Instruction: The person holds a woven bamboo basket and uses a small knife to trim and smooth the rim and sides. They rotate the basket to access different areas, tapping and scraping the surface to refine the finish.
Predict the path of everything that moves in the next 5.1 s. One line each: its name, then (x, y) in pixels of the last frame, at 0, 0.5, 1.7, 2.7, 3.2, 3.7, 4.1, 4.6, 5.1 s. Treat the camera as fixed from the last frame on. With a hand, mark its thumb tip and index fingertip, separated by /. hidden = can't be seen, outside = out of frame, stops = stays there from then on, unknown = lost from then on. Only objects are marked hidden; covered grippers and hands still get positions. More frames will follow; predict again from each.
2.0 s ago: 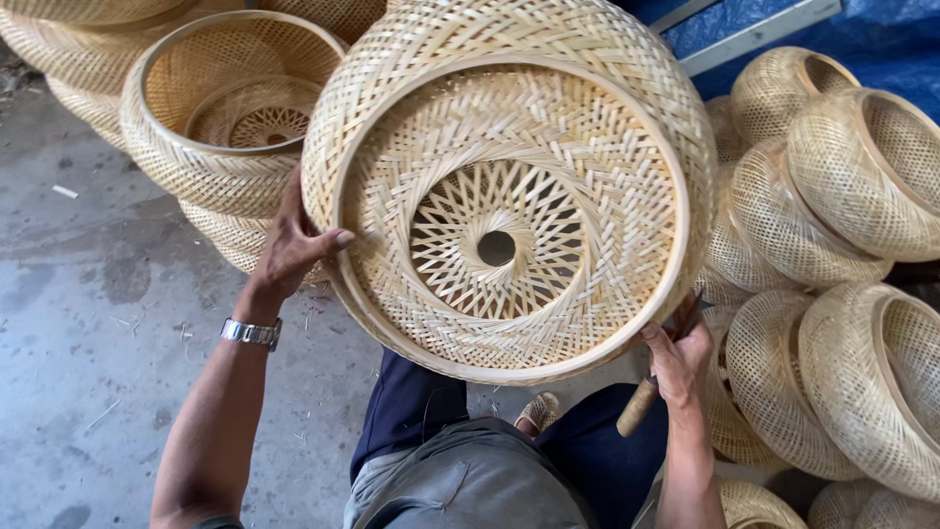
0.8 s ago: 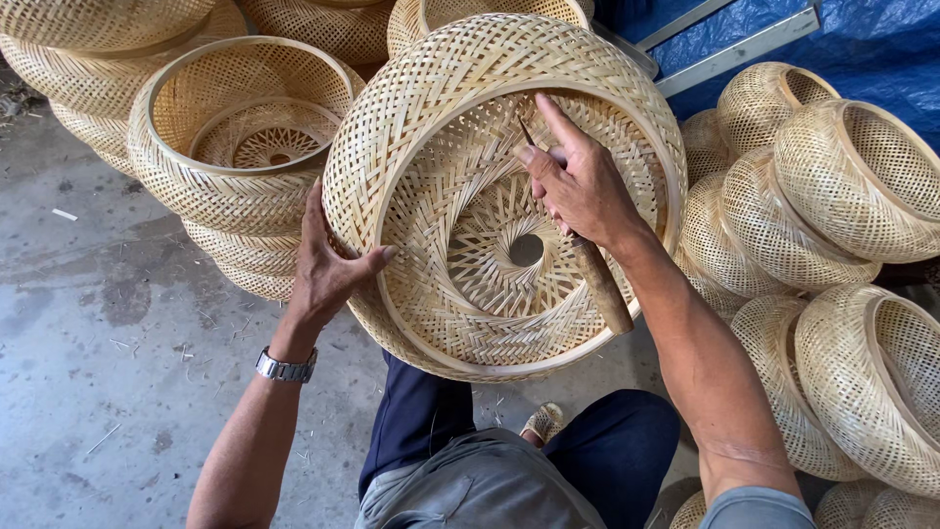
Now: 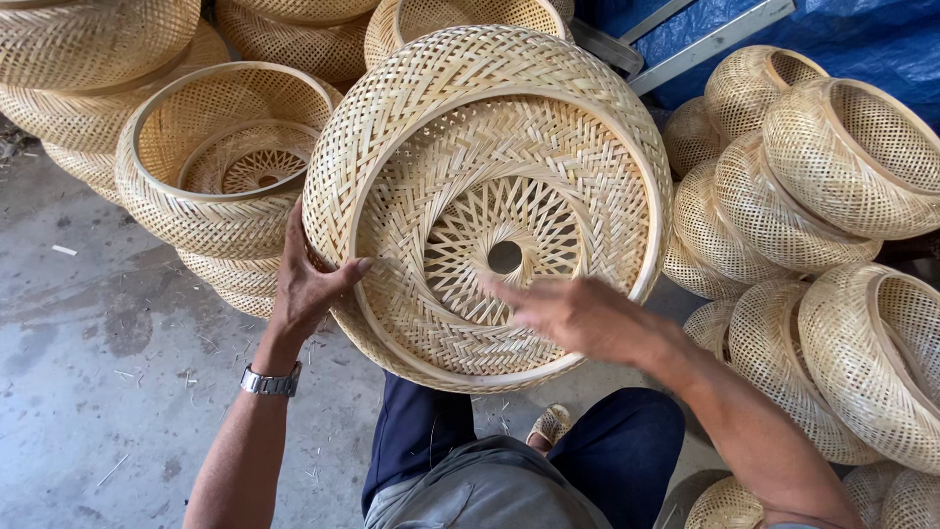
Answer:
small wooden-handled knife: (587, 301) (573, 166) (629, 360) (535, 330) (502, 319) (508, 327) (512, 326) (517, 325) (546, 309)
left hand: (369, 268)/(310, 190) (369, 277)/(315, 190) (372, 272)/(315, 186) (381, 277)/(307, 199) (384, 277)/(291, 214) stops
right hand: (514, 320)/(475, 283) (554, 200)/(549, 129) (462, 401)/(415, 386) (461, 251)/(471, 177) (439, 232)/(454, 168) (439, 228)/(444, 177) (487, 347)/(454, 324) (445, 244)/(454, 176) (446, 235)/(433, 188)

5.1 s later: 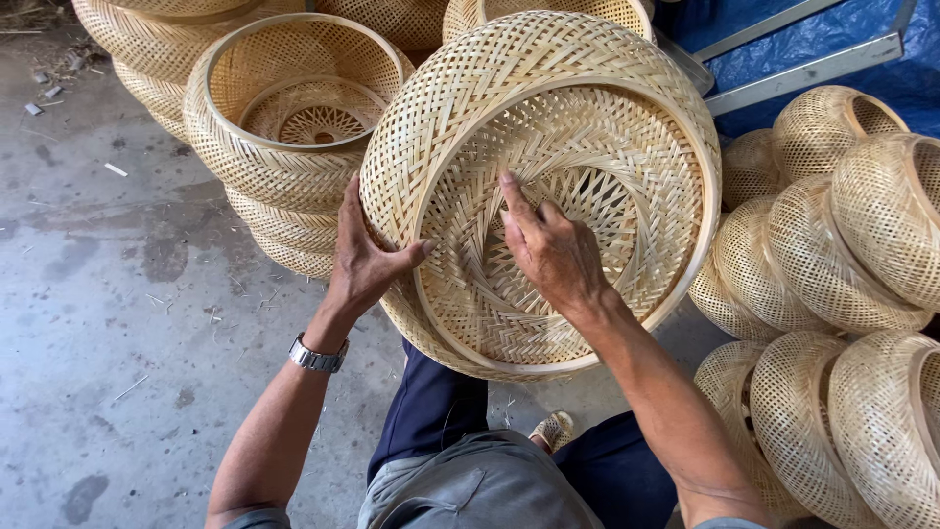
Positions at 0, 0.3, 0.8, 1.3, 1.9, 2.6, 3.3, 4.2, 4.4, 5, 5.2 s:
round woven bamboo basket: (540, 195) (535, 198) (548, 200) (551, 198) (551, 188) (553, 181) (554, 173) (539, 169) stops
small wooden-handled knife: (592, 314) (608, 309) (566, 323) (599, 322) (487, 228) (591, 391) (627, 419) (671, 374) (663, 371) (527, 297) (677, 370)
left hand: (431, 251)/(362, 170) (418, 247)/(361, 171) (427, 251)/(368, 165) (428, 252)/(368, 167) (429, 243)/(369, 156) (419, 231)/(367, 145) (393, 216)/(355, 138) (386, 191)/(348, 121) (392, 194)/(350, 125) (384, 193)/(345, 126) (384, 193)/(343, 127)
right hand: (503, 224)/(505, 175) (585, 194)/(585, 152) (491, 224)/(506, 155) (541, 187)/(546, 140) (486, 253)/(474, 187) (455, 413)/(417, 402) (484, 404)/(467, 349) (523, 340)/(506, 290) (519, 337)/(494, 286) (516, 326)/(493, 291) (529, 322)/(505, 280)

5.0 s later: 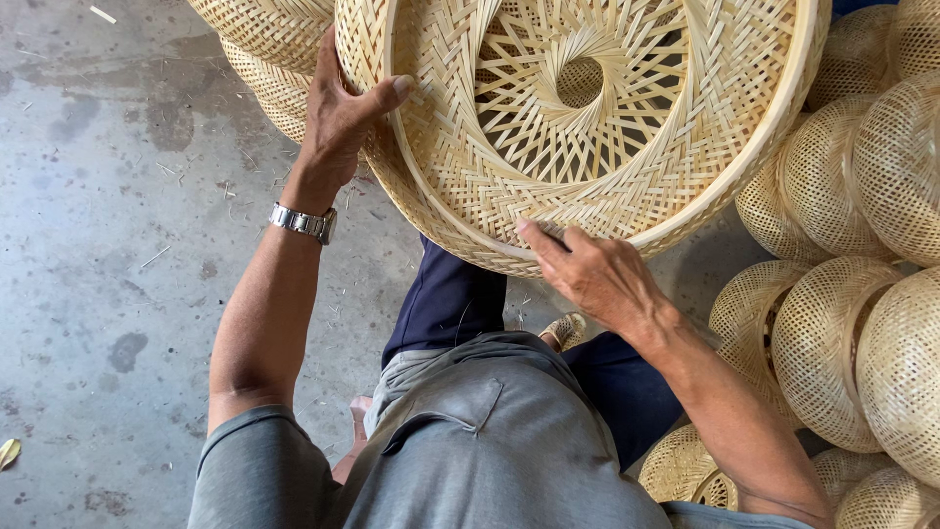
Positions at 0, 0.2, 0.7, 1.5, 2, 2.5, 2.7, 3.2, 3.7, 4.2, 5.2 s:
round woven bamboo basket: (583, 81) (580, 80) (576, 79) (576, 78) (574, 79) (546, 85) (529, 89) (512, 96) (509, 102) (512, 108) (522, 108)
small wooden-handled knife: (555, 234) (718, 324) (715, 309) (695, 306) (645, 353) (590, 308) (678, 406) (671, 395) (621, 376) (610, 379) (642, 251)
left hand: (399, 101)/(353, 15) (398, 101)/(351, 16) (395, 103)/(351, 18) (398, 102)/(352, 20) (397, 102)/(351, 20) (366, 108)/(347, 48) (351, 123)/(343, 70) (343, 138)/(332, 89) (350, 151)/(326, 83) (358, 152)/(331, 85) (369, 151)/(335, 76)
right hand: (540, 266)/(518, 226) (554, 262)/(532, 214) (545, 268)/(525, 208) (538, 267)/(509, 234) (497, 358)/(467, 317) (584, 322)/(575, 287) (637, 321)/(624, 295) (680, 317)/(675, 275) (600, 289)/(624, 245) (590, 290)/(626, 242) (630, 279)/(661, 214)

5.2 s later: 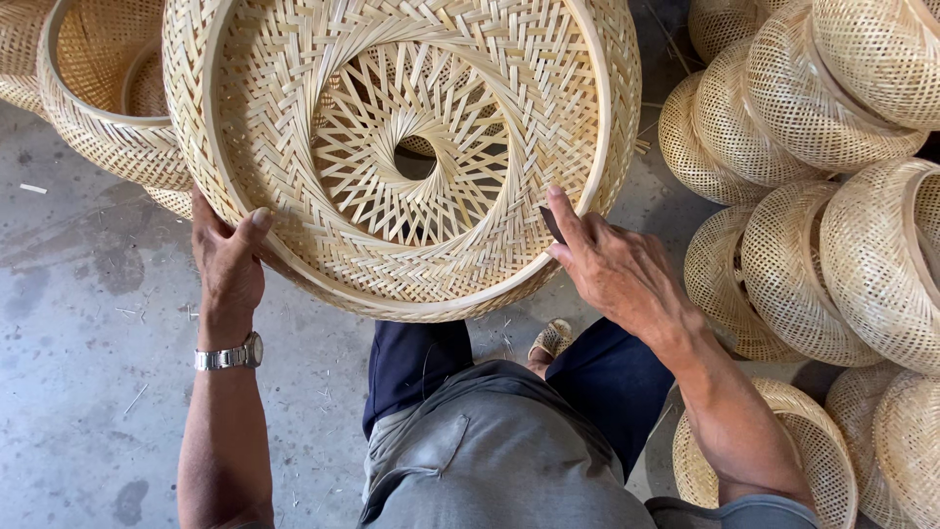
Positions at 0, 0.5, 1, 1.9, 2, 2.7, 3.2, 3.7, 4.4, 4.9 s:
round woven bamboo basket: (404, 129) (407, 129) (413, 126) (447, 137) (449, 139) (425, 134) (428, 133) stops
small wooden-handled knife: (554, 226) (717, 331) (572, 214) (589, 246) (593, 250) (677, 370) (677, 262) (685, 222) (622, 344) (429, 167)
left hand: (264, 218)/(218, 157) (268, 214)/(222, 150) (272, 217)/(221, 149) (295, 214)/(240, 138) (295, 216)/(239, 138) (278, 219)/(234, 153) (289, 211)/(230, 141) (294, 213)/(231, 147) (282, 212)/(226, 151) (291, 220)/(227, 157)
right hand: (555, 255)/(556, 187) (551, 242)/(547, 176) (558, 235)/(541, 183) (587, 257)/(561, 219) (588, 263)/(563, 225) (510, 379)/(473, 352) (490, 227)/(468, 153) (493, 202)/(462, 152) (454, 377)/(406, 339) (439, 191)/(410, 120)

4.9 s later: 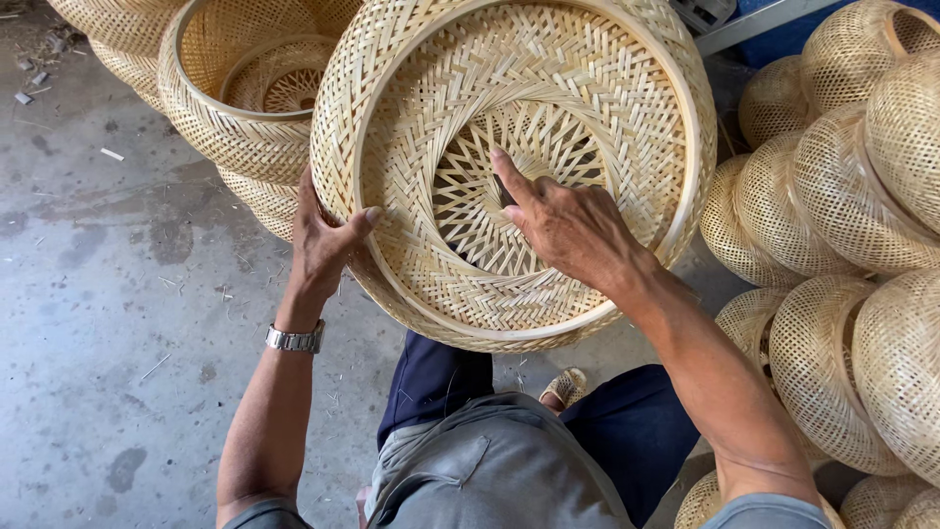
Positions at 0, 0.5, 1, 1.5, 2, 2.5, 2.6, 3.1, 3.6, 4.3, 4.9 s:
round woven bamboo basket: (514, 162) (513, 159) (505, 156) (506, 157) (510, 161) (508, 160) (506, 161) (499, 159) (525, 155) (552, 152) (554, 158)
small wooden-handled knife: (507, 194) (667, 299) (467, 381) (669, 375) (596, 322) (603, 318) (629, 307) (681, 322) (682, 319) (720, 322) (709, 345)
left hand: (378, 218)/(326, 153) (377, 215)/(329, 150) (357, 215)/(321, 157) (370, 221)/(325, 163) (386, 238)/(316, 173) (383, 235)/(321, 171) (376, 234)/(317, 171) (355, 234)/(319, 183) (318, 214)/(311, 170) (330, 216)/(344, 181) (349, 236)/(347, 190)
right hand: (510, 217)/(501, 150) (516, 204)/(488, 170) (482, 413)/(462, 362) (621, 246)/(619, 200) (507, 199)/(528, 129) (548, 177)/(559, 127) (628, 170)/(639, 127) (703, 221)/(677, 231) (702, 222)/(681, 213) (740, 219)/(731, 209) (735, 239)/(733, 217)

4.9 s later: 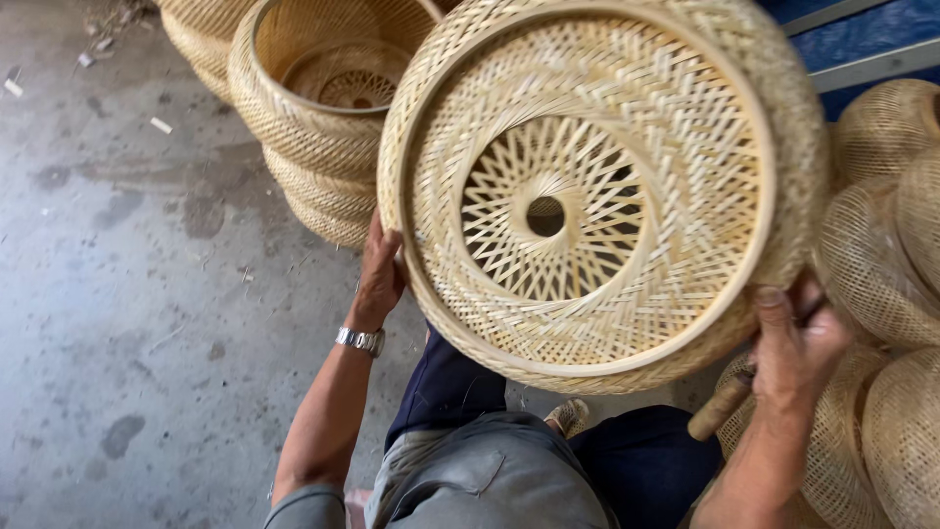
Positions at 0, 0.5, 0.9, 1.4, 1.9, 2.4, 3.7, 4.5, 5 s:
round woven bamboo basket: (599, 188) (589, 197) (583, 199) (552, 196) (536, 198) (538, 201) (539, 201) (540, 200) (534, 191)
small wooden-handled knife: (731, 392) (721, 398) (726, 406) (734, 422) (775, 261) outside hidden outside (793, 244)
left hand: (393, 235)/(395, 193) (414, 246)/(400, 189) (414, 238)/(410, 197) (411, 237)/(410, 200) (403, 241)/(405, 207) stops
right hand: (771, 290)/(770, 269) (745, 299)/(768, 264) (731, 313)/(765, 271) (755, 310)/(789, 275) (759, 281)/(791, 220) (733, 277)/(772, 191) (825, 214)/(855, 170) (725, 264)/(740, 194) (776, 252)/(800, 203)

